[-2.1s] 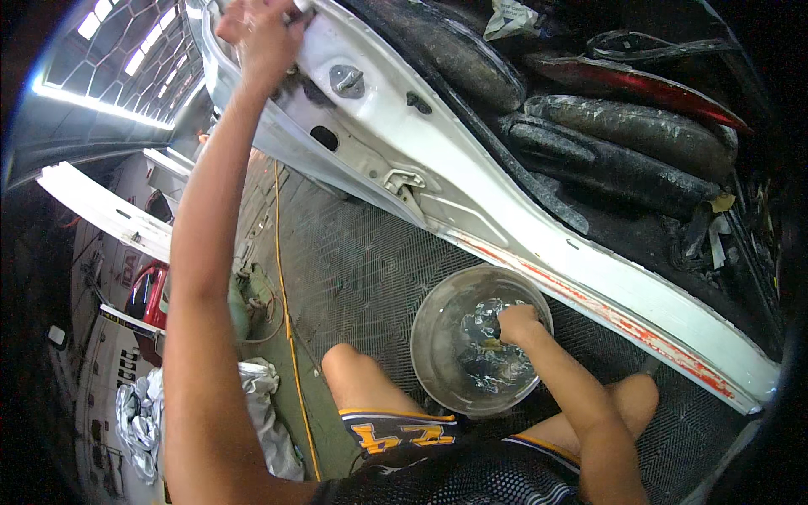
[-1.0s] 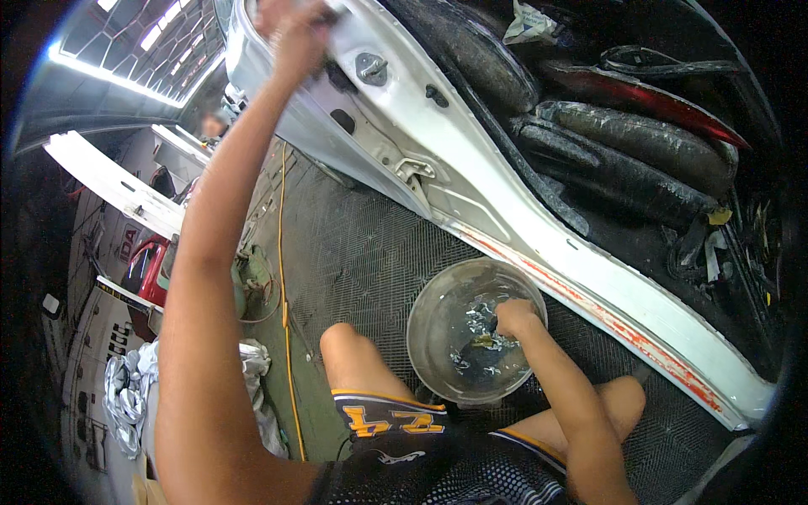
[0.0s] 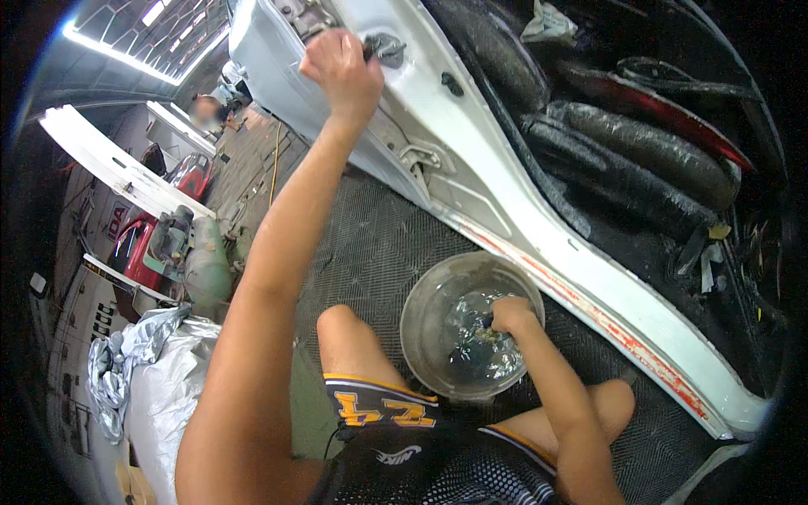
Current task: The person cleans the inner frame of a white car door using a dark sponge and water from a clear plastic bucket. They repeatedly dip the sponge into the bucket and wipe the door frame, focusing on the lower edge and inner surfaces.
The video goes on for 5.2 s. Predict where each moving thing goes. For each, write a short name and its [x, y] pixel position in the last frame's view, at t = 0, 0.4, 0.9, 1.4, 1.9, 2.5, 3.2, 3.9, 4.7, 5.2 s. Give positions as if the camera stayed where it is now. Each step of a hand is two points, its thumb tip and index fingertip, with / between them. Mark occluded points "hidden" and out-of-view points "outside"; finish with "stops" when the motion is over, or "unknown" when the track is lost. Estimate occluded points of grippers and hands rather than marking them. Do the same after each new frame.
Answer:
black sandpaper piece: [367, 49] [363, 15] [355, 38] [370, 44] [445, 273] [490, 307] [504, 299] [463, 45] [460, 57] [464, 38]
dark blue sponge cloth: [487, 321] [488, 319] [489, 318] [487, 321] [482, 327] [509, 343] [488, 302] [461, 272] stops
left hand: [369, 53]/[360, 41] [355, 26]/[355, 14] [360, 44]/[353, 34] [367, 45]/[359, 37] [445, 278]/[446, 270] [488, 313]/[489, 314] [511, 317]/[500, 284] [462, 283]/[459, 263] stops
right hand: [497, 331]/[501, 318] [496, 326]/[499, 317] [498, 324]/[500, 314] [495, 328]/[498, 318] [492, 337]/[490, 320] [504, 349]/[512, 338] [521, 283]/[508, 286] [446, 51]/[474, 41] [465, 48]/[454, 38] [465, 46]/[461, 36]

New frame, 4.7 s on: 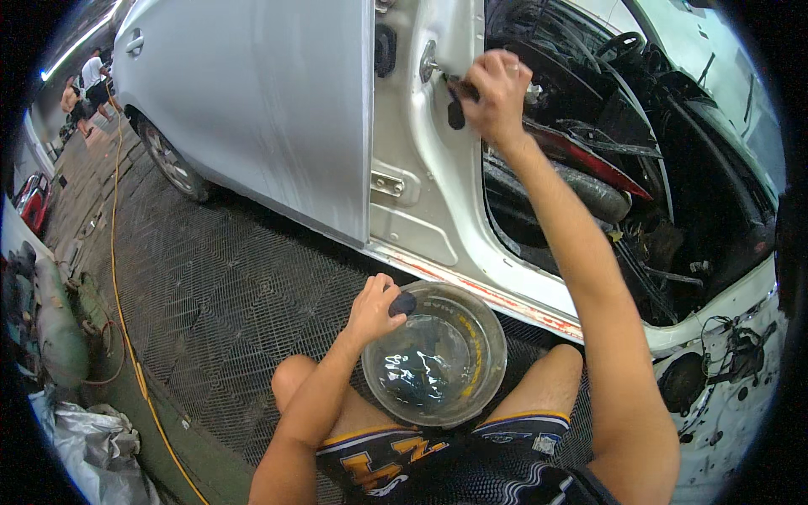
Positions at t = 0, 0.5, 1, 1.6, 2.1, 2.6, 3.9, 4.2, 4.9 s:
black sandpaper piece: [462, 90] [471, 74] [476, 99] [424, 113] [422, 109] [420, 130] [453, 184] [422, 123] [464, 220]
right hand: [466, 83]/[471, 72] [465, 80]/[472, 71] [464, 102]/[477, 96] [411, 127]/[430, 96] [397, 145]/[432, 104] [393, 156]/[431, 113] [413, 216]/[446, 168] [391, 178]/[427, 132] [426, 244]/[458, 207]

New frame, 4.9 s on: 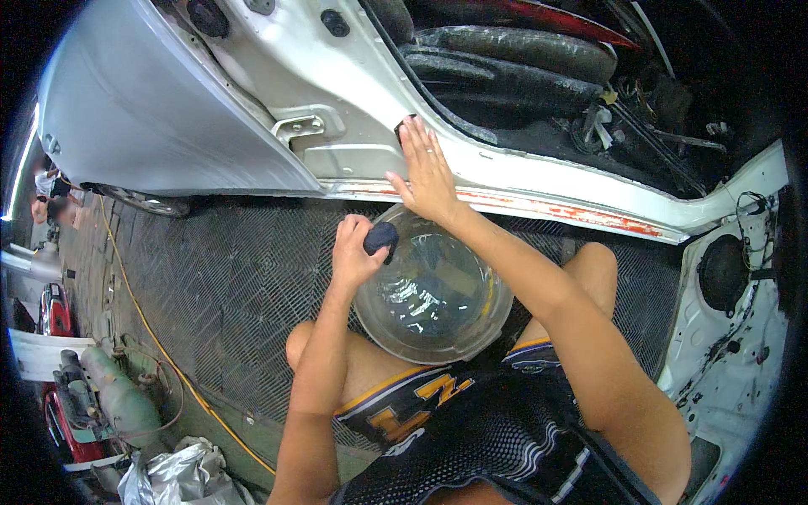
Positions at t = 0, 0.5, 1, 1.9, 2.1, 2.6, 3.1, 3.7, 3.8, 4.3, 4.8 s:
black sandpaper piece: [404, 129] [426, 154] [466, 171] [455, 169] [498, 175] [400, 77] [454, 135] [473, 159] [470, 158] [482, 164] [607, 208]
dark blue sponge cloth: [380, 239] [384, 252] [441, 319] [426, 127] [367, 229] [378, 249] [379, 249] [422, 289] [425, 290] [450, 223] [662, 181]
left hand: [381, 249]/[371, 231] [391, 261]/[385, 241] [446, 320]/[448, 299] [433, 117]/[417, 110] [378, 226]/[364, 219] [388, 259]/[375, 246] [390, 259]/[375, 246] [444, 295]/[429, 277] [439, 309]/[424, 292] [463, 225]/[456, 205] [676, 199]/[664, 191]
right hand: [375, 170]/[391, 118] [420, 196]/[424, 150] [472, 213]/[459, 173] [460, 186]/[448, 161] [500, 175]/[495, 162] [387, 83]/[408, 71] [463, 141]/[460, 135] [460, 182]/[448, 159] [459, 185]/[447, 160] [473, 193]/[462, 173] [605, 204]/[607, 194]

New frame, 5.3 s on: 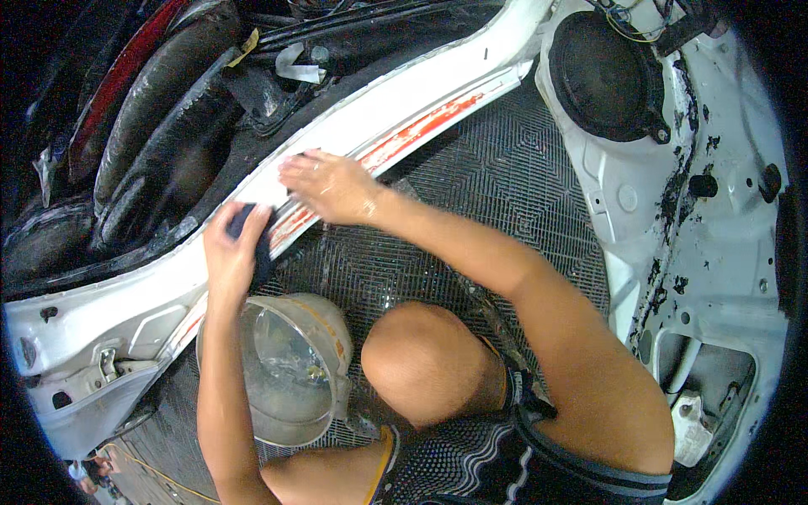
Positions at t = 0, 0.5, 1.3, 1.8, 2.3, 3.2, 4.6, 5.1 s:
black sandpaper piece: [294, 172] [507, 54] [517, 43] [515, 51] [547, 25] [527, 42] [502, 85] [529, 30]
dark blue sponge cloth: [252, 235] [235, 379] [256, 369] [264, 369] [267, 369] [320, 376] [261, 333] [279, 383]
left hand: [261, 208]/[257, 217] [225, 356]/[227, 359] [252, 351]/[253, 352] [265, 356]/[264, 355] [271, 356]/[270, 356] [339, 368]/[334, 357] [253, 308]/[250, 306] [273, 368]/[267, 366]
right hand: [310, 191]/[297, 170] [502, 60]/[508, 44] [488, 38]/[527, 32] [474, 40]/[526, 46] [497, 31]/[548, 18] [503, 39]/[542, 40] [494, 76]/[509, 71] [488, 38]/[510, 21]

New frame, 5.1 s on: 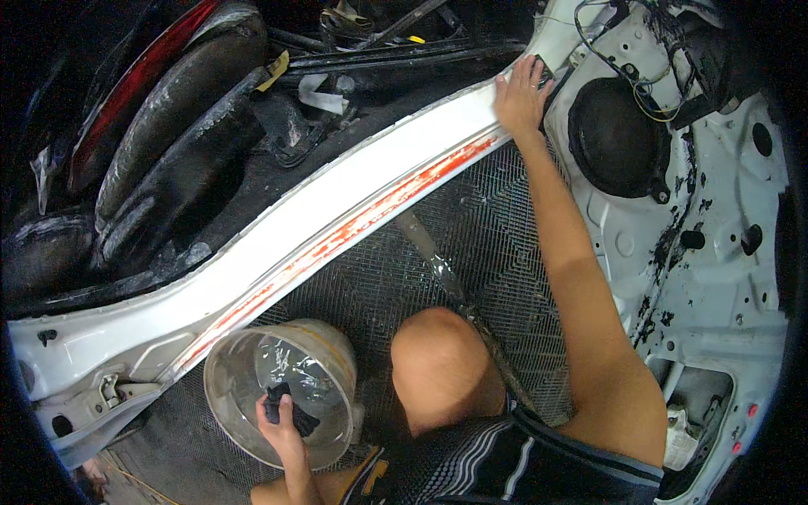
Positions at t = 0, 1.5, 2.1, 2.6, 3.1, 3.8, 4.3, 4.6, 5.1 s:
black sandpaper piece: [538, 72] [500, 101] [507, 106] [542, 84] [504, 110] [490, 101] [362, 181] [270, 261] [220, 286]
dark blue sponge cloth: [289, 410] [292, 407] [293, 406] [292, 403] [295, 405] [301, 401] [318, 383] [332, 385] [178, 283]
left hand: [283, 396]/[276, 394] [287, 395]/[279, 392] [288, 391]/[281, 388] [290, 391]/[282, 387] [293, 391]/[285, 387] [304, 391]/[290, 383] [331, 380]/[317, 360] [347, 380]/[335, 360] [195, 278]/[180, 278]
right hand: [498, 78]/[520, 61] [469, 100]/[514, 93] [483, 95]/[522, 100] [502, 75]/[539, 86] [479, 91]/[520, 102] [448, 124]/[469, 97] [380, 201]/[356, 189] [301, 266]/[268, 267] [250, 291]/[219, 291]

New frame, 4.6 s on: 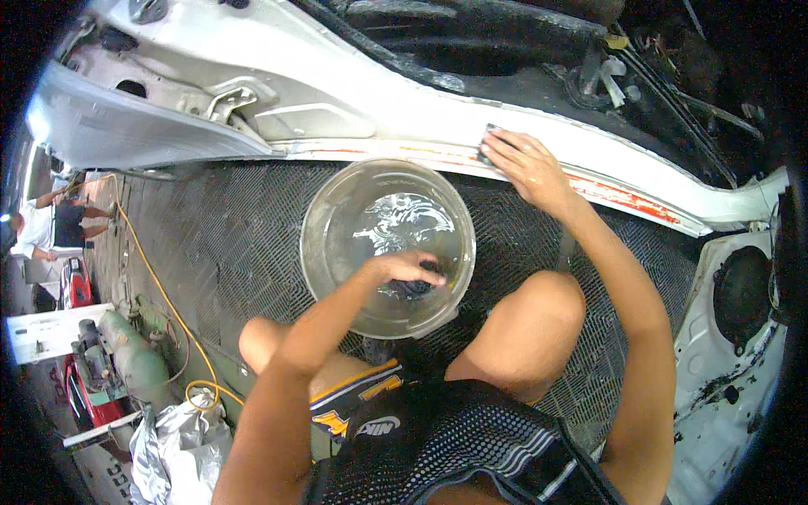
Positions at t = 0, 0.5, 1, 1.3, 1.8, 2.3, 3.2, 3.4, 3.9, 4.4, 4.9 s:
black sandpaper piece: [489, 143] [431, 120] [458, 116] [414, 104] [404, 129] [393, 134] [654, 213] [699, 245] [639, 370] [488, 490] [627, 437]
dark blue sponge cloth: [418, 276] [415, 82] [322, 198] [326, 209] [326, 207] [322, 211] [162, 284] [96, 250] [113, 157] [117, 177] [117, 264]
left hand: [439, 283]/[435, 260] [444, 93]/[416, 81] [333, 205]/[316, 188] [325, 218]/[317, 203] [326, 220]/[319, 206] [319, 224]/[315, 207] [187, 298]/[167, 241] [116, 282]/[107, 196] [113, 186]/[128, 123] [111, 205]/[128, 164] [126, 265]/[131, 245]
right hand: [506, 169]/[485, 145] [450, 147]/[427, 123] [466, 113]/[458, 99] [398, 106]/[409, 92] [415, 131]/[405, 124] [402, 136]/[394, 131] [641, 191]/[642, 174] [685, 236]/[684, 225] [671, 344]/[664, 343] [514, 483]/[523, 471] [648, 422]/[641, 421]

